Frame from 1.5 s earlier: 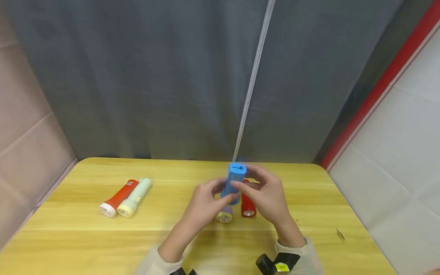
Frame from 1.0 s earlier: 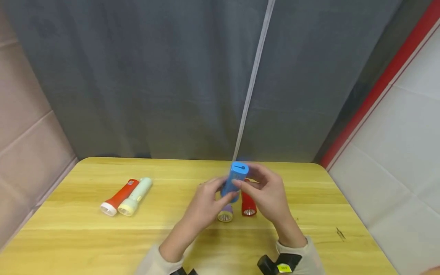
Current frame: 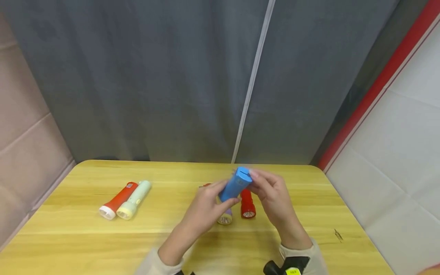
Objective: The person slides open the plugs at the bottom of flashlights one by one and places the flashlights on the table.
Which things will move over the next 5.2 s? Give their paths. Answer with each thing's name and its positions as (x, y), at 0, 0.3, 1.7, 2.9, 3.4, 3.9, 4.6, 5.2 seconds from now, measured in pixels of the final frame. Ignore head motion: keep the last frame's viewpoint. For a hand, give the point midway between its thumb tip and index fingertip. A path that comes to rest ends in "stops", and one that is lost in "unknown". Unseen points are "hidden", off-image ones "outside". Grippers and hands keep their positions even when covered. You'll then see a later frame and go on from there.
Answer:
left hand: (238, 191) (238, 193) (237, 194) (239, 196) (239, 197) (240, 198) (236, 198) (232, 199)
right hand: (246, 173) (244, 174) (241, 176) (241, 178) (240, 179) (241, 178) (242, 177) (232, 183)

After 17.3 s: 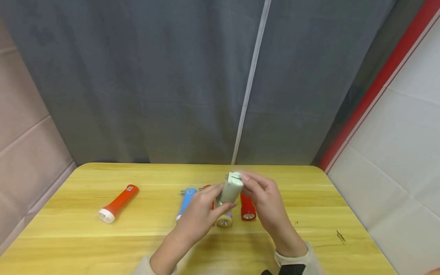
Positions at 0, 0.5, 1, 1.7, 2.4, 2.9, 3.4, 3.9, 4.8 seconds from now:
right hand: (237, 176) (237, 177) (237, 178) (236, 180) stops

